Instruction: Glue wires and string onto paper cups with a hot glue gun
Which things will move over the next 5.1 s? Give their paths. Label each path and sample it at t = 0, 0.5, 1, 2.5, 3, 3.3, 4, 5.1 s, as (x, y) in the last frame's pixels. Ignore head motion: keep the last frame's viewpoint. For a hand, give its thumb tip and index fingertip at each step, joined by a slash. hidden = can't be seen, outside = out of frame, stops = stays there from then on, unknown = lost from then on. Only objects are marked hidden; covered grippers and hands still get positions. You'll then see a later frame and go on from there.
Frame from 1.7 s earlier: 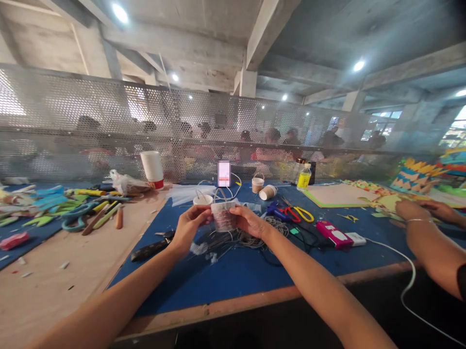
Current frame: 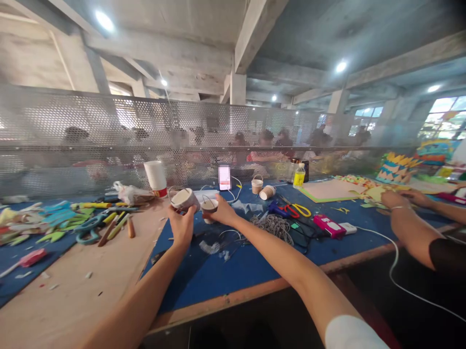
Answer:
string-wrapped paper cup with wire handle: (183, 201) (194, 201) (205, 204) (211, 205) (211, 203) (213, 203) (255, 186) (257, 193)
string-wrapped paper cup with wire handle: (209, 208) (229, 200) (249, 192) (246, 186) stops
small clear plastic bag: (246, 207) (246, 207) (246, 207) (246, 207) (246, 207) (246, 207) (246, 207) (233, 214)
left hand: (195, 204)/(181, 200) (204, 207)/(191, 199) (214, 212)/(204, 201) (218, 213)/(208, 202) (218, 212)/(208, 203) (219, 214)/(209, 204) (228, 222)/(229, 213) (225, 211)/(224, 204)
right hand: (202, 218)/(211, 195) (223, 206)/(230, 190) (244, 197)/(251, 183) (245, 186)/(252, 180) (242, 188)/(245, 180) (216, 215)/(217, 196) (250, 188)/(258, 181) (253, 195)/(263, 189)

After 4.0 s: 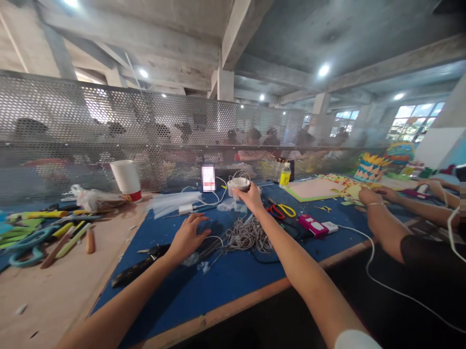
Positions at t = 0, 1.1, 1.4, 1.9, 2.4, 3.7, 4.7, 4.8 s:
small clear plastic bag: (232, 206) (208, 222) (190, 200) (189, 197) stops
left hand: (210, 228)/(211, 218) (205, 217)/(205, 209) (183, 197)/(184, 188) unknown
right hand: (234, 189)/(243, 182) (238, 197)/(249, 190) (238, 199)/(246, 192) (239, 197)/(249, 192) (239, 196)/(247, 190) (239, 200)/(243, 195) stops

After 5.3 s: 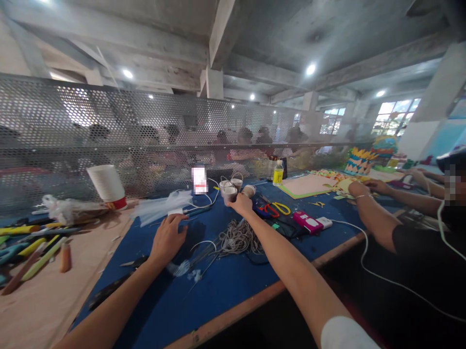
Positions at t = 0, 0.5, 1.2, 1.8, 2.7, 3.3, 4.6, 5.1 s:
tangled bundle of grey string: (239, 238) (239, 238) (239, 238) (239, 238) (227, 251) (197, 281) (199, 274) (199, 274)
right hand: (228, 203)/(237, 198) (226, 200)/(233, 195) (246, 183)/(246, 184) (258, 213)/(259, 207) (227, 273)/(226, 256) (210, 306)/(196, 283) (221, 288)/(219, 281) (223, 283)/(222, 278)

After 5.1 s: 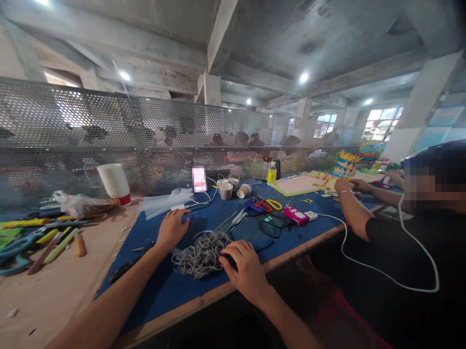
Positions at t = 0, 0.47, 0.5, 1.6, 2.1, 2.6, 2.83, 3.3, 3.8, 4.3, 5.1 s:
red and white paper cup: hidden hidden hidden hidden hidden (145, 147) (195, 199) (192, 202) (179, 208) (187, 213) (187, 214)

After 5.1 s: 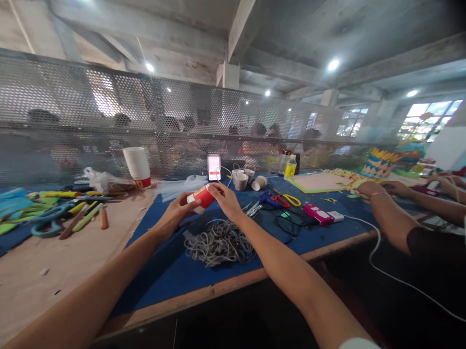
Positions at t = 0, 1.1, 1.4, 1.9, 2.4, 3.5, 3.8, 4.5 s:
red and white paper cup: (202, 199) (199, 208) (197, 207) (197, 202) stops
tangled bundle of grey string: (218, 243) (218, 243) (222, 244) (221, 243) (220, 243) (228, 239) (234, 223) (237, 221)
left hand: (201, 200)/(201, 194) (203, 215)/(197, 197) (201, 207)/(202, 198) (211, 212)/(209, 210) (213, 212)/(215, 212) (191, 197)/(188, 202) (180, 193)/(179, 192) (147, 181)/(146, 173)
right hand: (211, 187)/(208, 186) (212, 227)/(215, 227) (210, 224)/(213, 225) (208, 199)/(206, 200) (207, 198)/(209, 202) (238, 175)/(231, 186) (253, 173)/(246, 181) (261, 171)/(250, 180)

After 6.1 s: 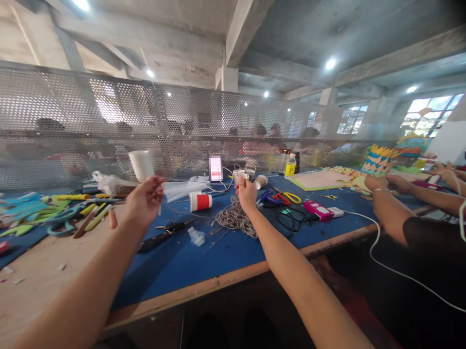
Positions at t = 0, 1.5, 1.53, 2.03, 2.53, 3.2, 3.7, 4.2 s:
tangled bundle of grey string: (237, 217) (241, 209) (241, 209) (237, 214) (240, 207) (234, 215) stops
right hand: (240, 176)/(236, 188) (188, 211)/(184, 206) (186, 214)/(182, 209) (206, 196)/(206, 199) (202, 195)/(206, 206) (219, 180)/(224, 195) (208, 191)/(212, 202) (230, 174)/(229, 186)

